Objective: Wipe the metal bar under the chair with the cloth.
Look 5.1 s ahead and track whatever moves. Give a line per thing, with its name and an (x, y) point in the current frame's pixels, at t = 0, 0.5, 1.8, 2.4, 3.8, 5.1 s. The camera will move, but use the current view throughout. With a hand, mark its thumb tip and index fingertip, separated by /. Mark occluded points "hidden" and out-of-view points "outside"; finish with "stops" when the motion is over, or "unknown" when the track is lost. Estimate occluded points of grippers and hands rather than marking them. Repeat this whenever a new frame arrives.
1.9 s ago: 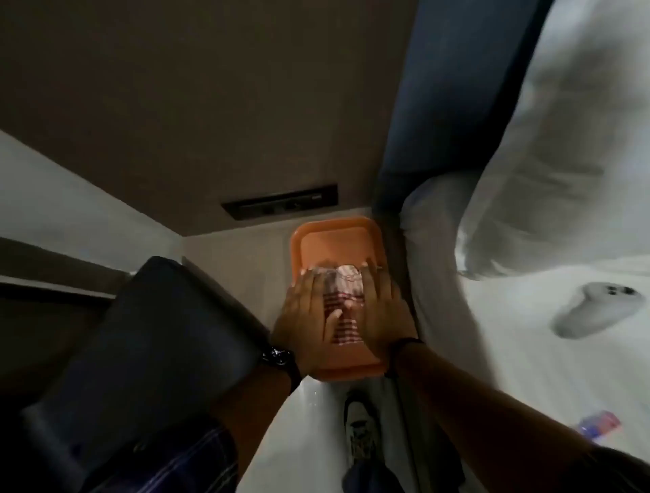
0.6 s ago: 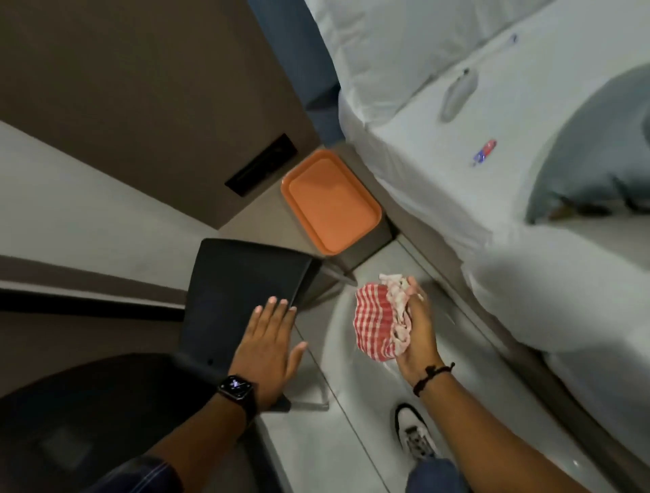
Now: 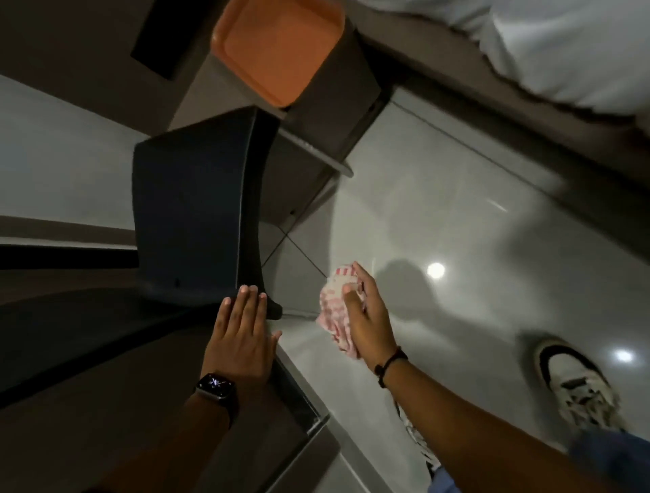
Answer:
red and white checkered cloth: (338, 308) (302, 317) (294, 302) (293, 304) (301, 307) (331, 191)
left hand: (280, 328)/(260, 297) (271, 326)/(263, 294) (274, 324)/(273, 292) (268, 317)/(268, 284) (270, 312)/(267, 285) (292, 163)/(287, 127)
right hand: (346, 287)/(351, 262) (313, 303)/(308, 305) (284, 303)/(281, 289) (285, 299)/(277, 293) (306, 301)/(298, 294) (351, 173)/(330, 186)

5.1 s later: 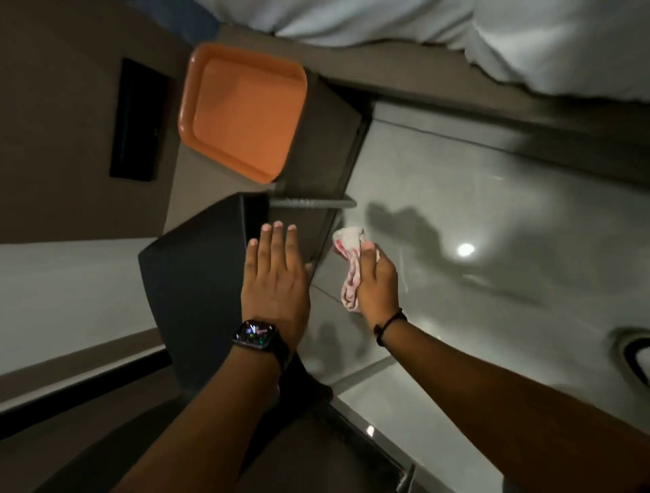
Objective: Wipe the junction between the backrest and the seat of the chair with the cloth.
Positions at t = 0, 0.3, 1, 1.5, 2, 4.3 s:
red and white checkered cloth: (350, 266) (304, 205) (293, 193) (326, 203) (331, 204) (339, 201)
left hand: (303, 259)/(286, 222) (270, 205)/(251, 177) (270, 207)/(250, 186) (266, 204)/(249, 182) (267, 205)/(250, 184) (265, 209)/(254, 190)
right hand: (366, 241)/(348, 260) (311, 189)/(304, 191) (278, 184)/(286, 189) (320, 200)/(326, 191) (334, 191)/(338, 186) (340, 197)/(347, 197)

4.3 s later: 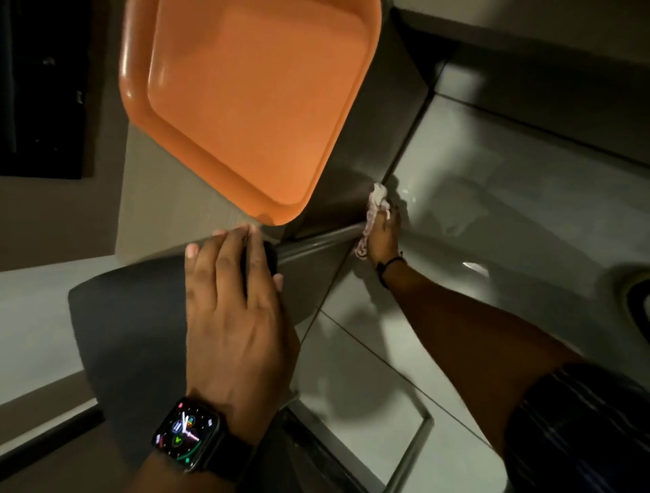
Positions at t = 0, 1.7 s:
red and white checkered cloth: (374, 217) (79, 170)
left hand: (266, 281)/(245, 237) (52, 194)/(28, 111)
right hand: (377, 214)/(384, 210) outside/(39, 148)

